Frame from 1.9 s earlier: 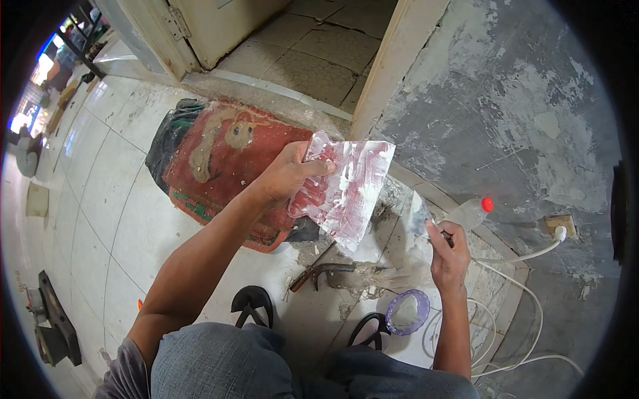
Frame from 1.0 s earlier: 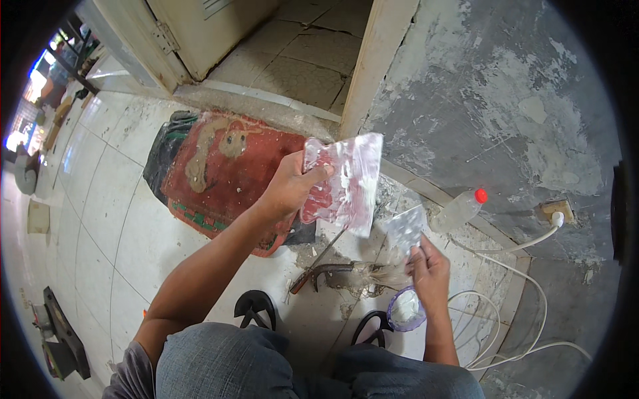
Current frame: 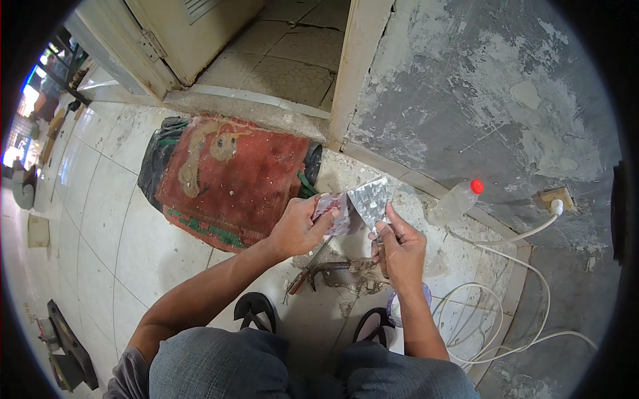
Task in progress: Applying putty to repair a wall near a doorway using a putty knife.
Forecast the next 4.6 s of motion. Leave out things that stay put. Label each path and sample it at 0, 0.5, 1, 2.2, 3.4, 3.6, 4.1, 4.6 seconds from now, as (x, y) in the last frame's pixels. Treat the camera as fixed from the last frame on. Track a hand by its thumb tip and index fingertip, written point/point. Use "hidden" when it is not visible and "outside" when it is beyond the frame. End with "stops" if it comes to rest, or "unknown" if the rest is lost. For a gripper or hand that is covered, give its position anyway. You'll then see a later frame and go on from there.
wide red plastic scraper: (333, 212) (329, 194) (326, 181) (322, 185) (302, 178) stops
metal putty knife with wooden handle: (374, 214) (397, 193) (384, 135) (400, 118) (355, 166) (352, 156) (358, 147) (362, 141)
left hand: (336, 213)/(334, 208) (317, 191)/(319, 190) (315, 175)/(318, 176) (312, 178)/(317, 178) (288, 172)/(293, 169) stops
right hand: (379, 225)/(386, 203) (406, 205)/(400, 188) (398, 154)/(385, 133) (417, 141)/(399, 118) (359, 163)/(355, 166) (359, 151)/(353, 153) (363, 140)/(356, 143) (370, 133)/(362, 137)

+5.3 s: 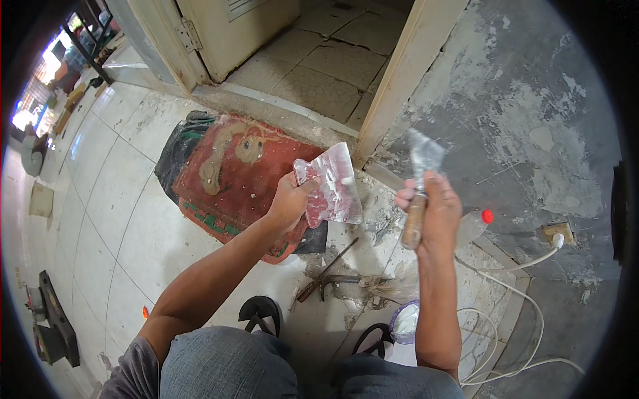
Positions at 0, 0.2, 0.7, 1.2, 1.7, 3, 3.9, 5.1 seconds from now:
wide red plastic scraper: (332, 187) (333, 189) (338, 184) (335, 189) (339, 188) (349, 200) (335, 187) (338, 190)
metal putty knife with wooden handle: (422, 174) (398, 170) (444, 174) (430, 174) (433, 335) (430, 316) (426, 134) (431, 137)
left hand: (318, 179)/(323, 175) (322, 180)/(327, 176) (325, 176)/(330, 173) (323, 182)/(327, 178) (324, 175)/(328, 172) (336, 192)/(337, 192) (323, 177)/(328, 176) (325, 179)/(331, 176)
right hand: (432, 171)/(423, 171) (405, 163)/(399, 167) (459, 177)/(446, 170) (442, 199)/(444, 169) (435, 348)/(442, 331) (433, 328)/(433, 316) (455, 162)/(434, 135) (452, 170)/(436, 141)

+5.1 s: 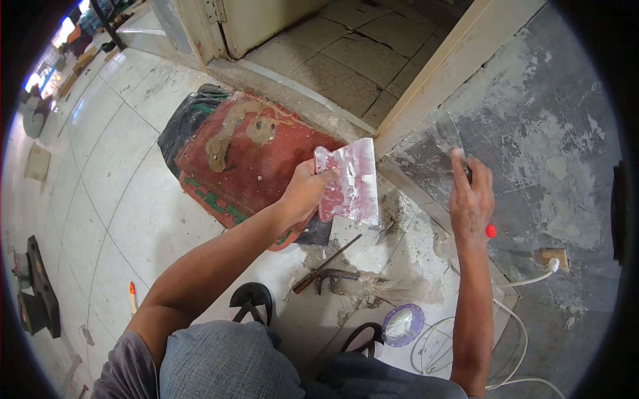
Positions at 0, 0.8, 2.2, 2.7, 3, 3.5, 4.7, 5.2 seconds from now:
wide red plastic scraper: (349, 184) (351, 184) (351, 185) (348, 184) (344, 180) (332, 176) stops
metal putty knife with wooden handle: (451, 145) (457, 146) (449, 140) (463, 147) (441, 191) (390, 179) (390, 170) (395, 159)
left hand: (338, 171)/(344, 168) (340, 171)/(346, 171) (341, 172)/(346, 172) (339, 171)/(344, 170) (332, 167)/(337, 165) (315, 166)/(319, 164) stops
right hand: (465, 181)/(456, 150) (468, 178)/(459, 151) (468, 174)/(456, 147) (470, 184)/(463, 157) (437, 213)/(445, 194) (385, 184)/(386, 183) (383, 172)/(386, 173) (389, 164)/(390, 164)

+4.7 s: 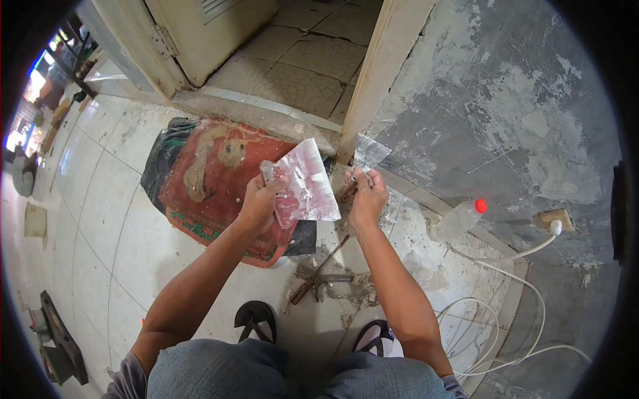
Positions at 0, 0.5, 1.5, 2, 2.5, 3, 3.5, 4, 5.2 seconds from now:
metal putty knife with wooden handle: (364, 165) (367, 153) (385, 163) (377, 159) (380, 155) (379, 156) (379, 156) (381, 152) (387, 145)
right hand: (358, 169)/(361, 169) (361, 159)/(363, 159) (384, 171)/(384, 170) (372, 167)/(375, 165) (374, 163)/(379, 162) (373, 162)/(378, 162) (374, 163)/(379, 162) (375, 159)/(380, 158) (380, 153)/(381, 153)

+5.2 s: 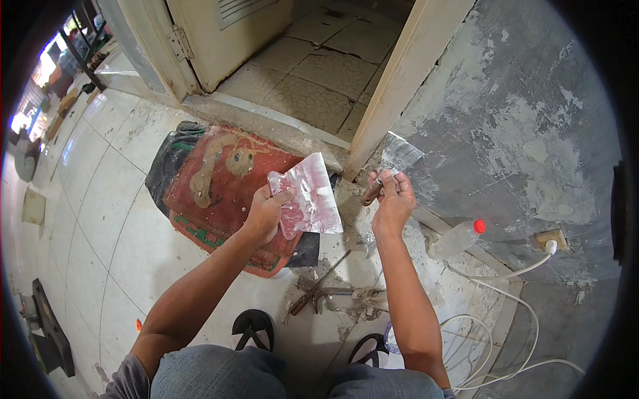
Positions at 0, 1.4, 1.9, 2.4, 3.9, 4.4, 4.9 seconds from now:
wide red plastic scraper: (308, 198) (309, 197) (311, 196) (310, 196) (358, 168) stops
metal putty knife with wooden handle: (393, 165) (411, 144) (426, 128) (436, 114) (464, 89) stops
left hand: (292, 191)/(297, 187) (295, 189)/(299, 186) (295, 189)/(301, 185) (295, 189)/(301, 185) (338, 159)/(342, 156) stops
right hand: (386, 172)/(387, 172) (407, 151)/(407, 151) (421, 137)/(419, 135) (430, 125)/(429, 124) (491, 128)/(473, 88) stops

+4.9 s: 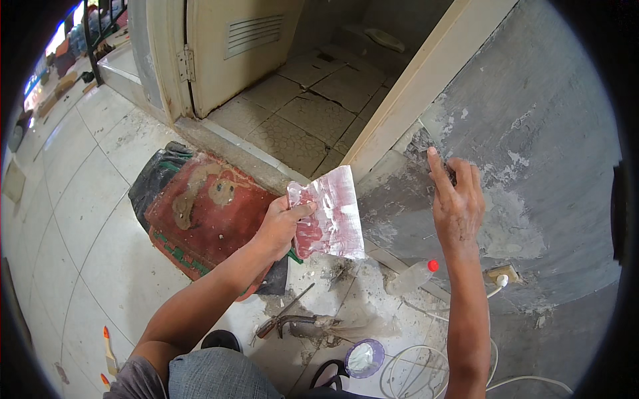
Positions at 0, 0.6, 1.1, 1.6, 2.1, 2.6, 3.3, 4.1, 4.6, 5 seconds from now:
wide red plastic scraper: (329, 215) (328, 214) (327, 214) (326, 214) (328, 216) (329, 217) (327, 214) (365, 256) (349, 259) (347, 228)
metal putty knife with wooden handle: (427, 151) (444, 165) (432, 147) (432, 147) (431, 148) (436, 148) (464, 170) (414, 255) (395, 270) (422, 277)
left hand: (313, 205)/(317, 202) (312, 203)/(315, 201) (313, 204)/(317, 202) (312, 204)/(317, 201) (313, 205)/(317, 203) (313, 206)/(318, 204) (311, 204)/(316, 201) (353, 236)/(359, 233) (344, 238)/(350, 235) (341, 218)/(344, 213)
right hand: (448, 186)/(432, 151) (460, 200)/(449, 165) (455, 182)/(439, 148) (454, 185)/(440, 150) (450, 183)/(437, 151) (454, 181)/(442, 150) (472, 194)/(469, 165) (416, 267)/(419, 246) (411, 283)/(399, 261) (426, 293)/(424, 277)

